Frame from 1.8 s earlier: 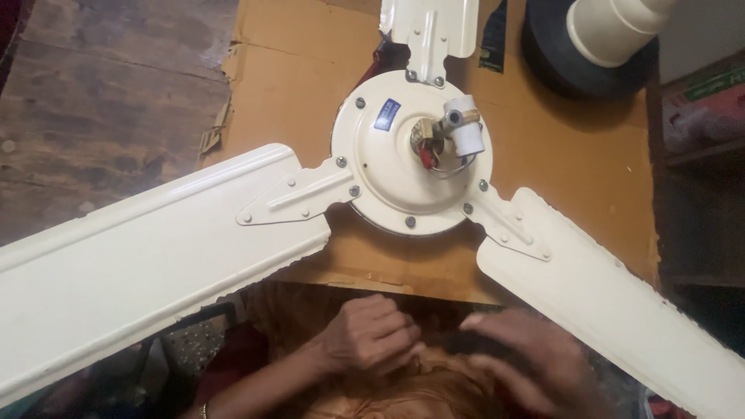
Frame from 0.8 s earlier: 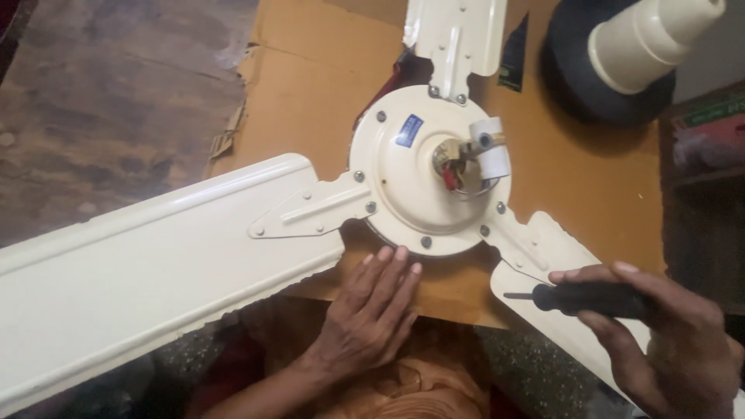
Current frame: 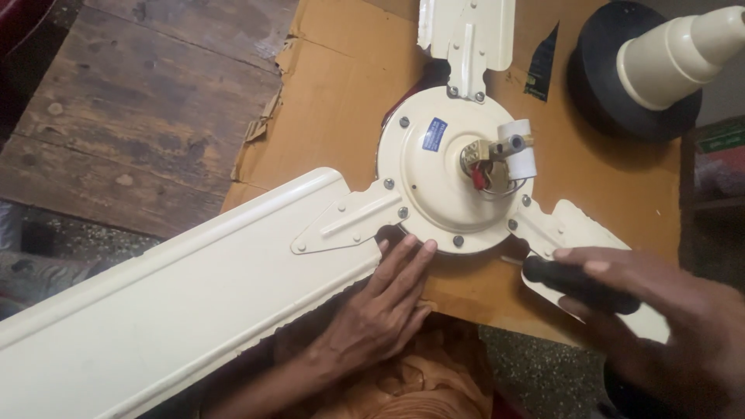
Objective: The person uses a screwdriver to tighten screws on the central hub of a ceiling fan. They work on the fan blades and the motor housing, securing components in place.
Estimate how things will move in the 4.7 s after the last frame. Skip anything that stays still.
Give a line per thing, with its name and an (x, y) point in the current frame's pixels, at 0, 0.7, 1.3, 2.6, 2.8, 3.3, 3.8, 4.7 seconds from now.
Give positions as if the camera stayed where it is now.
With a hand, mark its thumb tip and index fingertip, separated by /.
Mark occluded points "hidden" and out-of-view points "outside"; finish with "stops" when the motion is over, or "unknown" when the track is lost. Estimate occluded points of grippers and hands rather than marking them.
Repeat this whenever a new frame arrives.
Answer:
black-handled screwdriver: (570, 280) (611, 207) (613, 211) (611, 200) (609, 204) (644, 143) (621, 134) (618, 129)
left hand: (428, 310)/(426, 263) (422, 301)/(424, 266) (425, 299)/(421, 265) (424, 296)/(433, 247) stops
right hand: (566, 314)/(600, 256) (606, 229)/(650, 185) (611, 231)/(656, 190) (596, 216)/(636, 168) (597, 219)/(632, 173) (631, 140)/(677, 114) (601, 140)/(643, 107) (602, 143)/(642, 95)

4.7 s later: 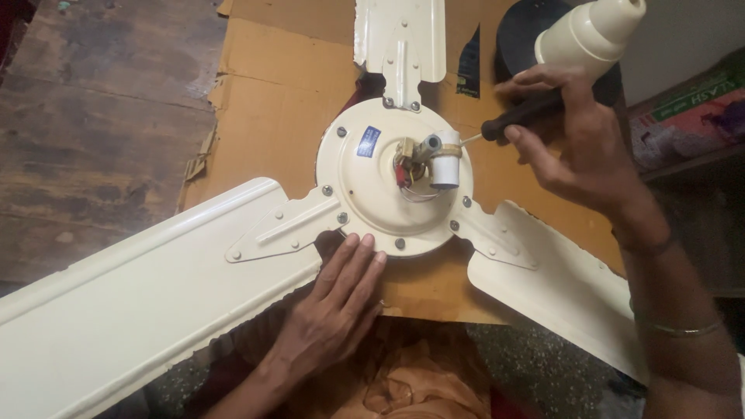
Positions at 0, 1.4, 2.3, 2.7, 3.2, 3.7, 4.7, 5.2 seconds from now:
black-handled screwdriver: (519, 116) (523, 116) (527, 214) (512, 205) (505, 209) (507, 216) (506, 221) (528, 217)
left hand: (375, 302)/(376, 253) (374, 306)/(377, 257) (421, 270)/(436, 239) (443, 251)/(453, 225) (437, 248)/(450, 227) (436, 250)/(450, 227) (438, 248)/(453, 227) (442, 239)/(450, 217)
right hand: (510, 130)/(531, 82) (513, 126)/(538, 81) (510, 233)/(534, 181) (498, 229)/(521, 178) (492, 233)/(514, 179) (502, 245)/(517, 192) (509, 247)/(521, 201) (527, 241)/(540, 201)

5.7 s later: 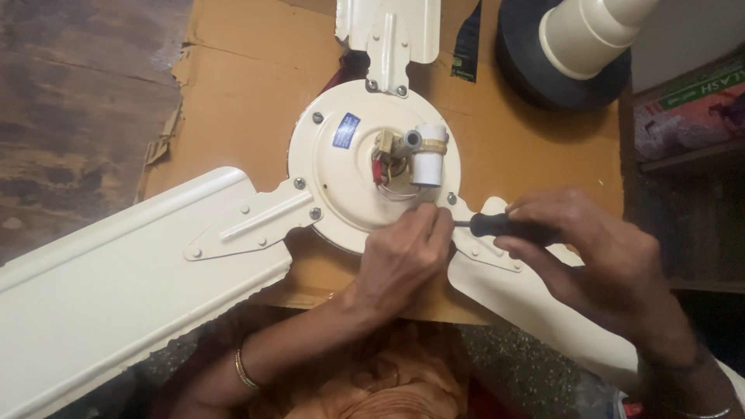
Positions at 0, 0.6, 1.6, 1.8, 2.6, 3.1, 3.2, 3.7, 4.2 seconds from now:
black-handled screwdriver: (505, 227) (506, 235) (504, 235) (495, 234) stops
right hand: (508, 254)/(524, 215) (512, 264)/(534, 218) (515, 268)/(524, 222) (509, 273)/(520, 228) (514, 273)/(527, 223) (505, 276)/(508, 230) (504, 271)/(521, 226) (510, 278)/(521, 226) (507, 275)/(527, 210)

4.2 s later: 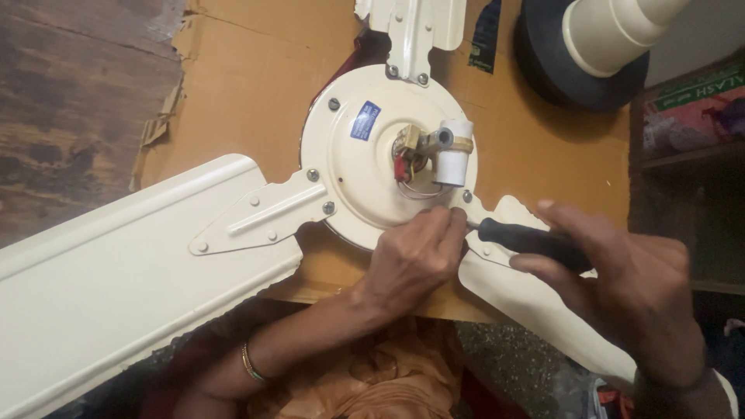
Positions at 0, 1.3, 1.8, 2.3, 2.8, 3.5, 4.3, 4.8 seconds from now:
right hand: (525, 278)/(556, 216) (527, 282)/(542, 235) (524, 280)/(545, 229) (534, 281)/(556, 231) (535, 283)/(550, 230) (535, 281)/(552, 227) (543, 287)/(561, 238) (539, 283)/(554, 242)

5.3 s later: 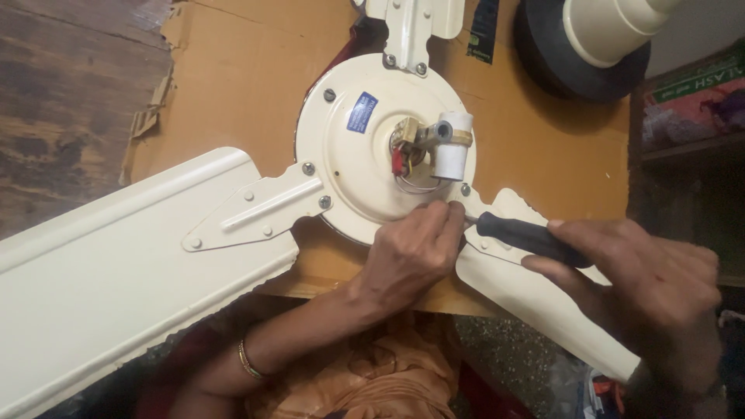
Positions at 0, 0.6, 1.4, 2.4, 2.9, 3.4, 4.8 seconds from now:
right hand: (540, 273)/(561, 230) (541, 278)/(568, 222) (553, 287)/(566, 225) (522, 281)/(544, 236) (522, 282)/(543, 237) (533, 285)/(549, 236) (554, 276)/(563, 230)

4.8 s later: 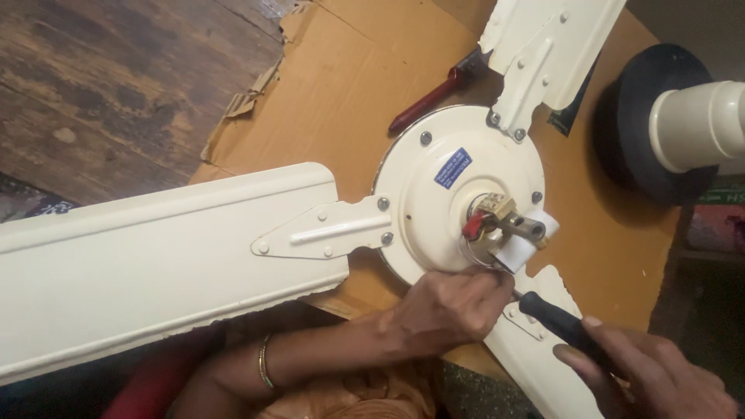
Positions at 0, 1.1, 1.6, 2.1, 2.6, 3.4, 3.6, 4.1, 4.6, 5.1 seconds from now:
black-handled screwdriver: (558, 322) (563, 324) (563, 320) (564, 328) (550, 327) (609, 367) (602, 376) (562, 341) (550, 346) (540, 355)
left hand: (499, 287)/(499, 277) (494, 282)/(502, 275) (496, 284)/(502, 276) (498, 285)/(499, 280) (495, 287)/(502, 274) (479, 283)/(509, 262) (479, 285)/(507, 264) (472, 286)/(514, 266) (485, 287)/(516, 262) (478, 285)/(492, 268)
right hand: (569, 361)/(593, 323) (568, 366)/(594, 316) (568, 368)/(601, 313) (563, 359)/(603, 325) (549, 362)/(573, 334) (610, 381)/(616, 358) (599, 388)/(617, 363) (563, 342)/(629, 376) (522, 349)/(541, 347) (517, 344)/(537, 360)

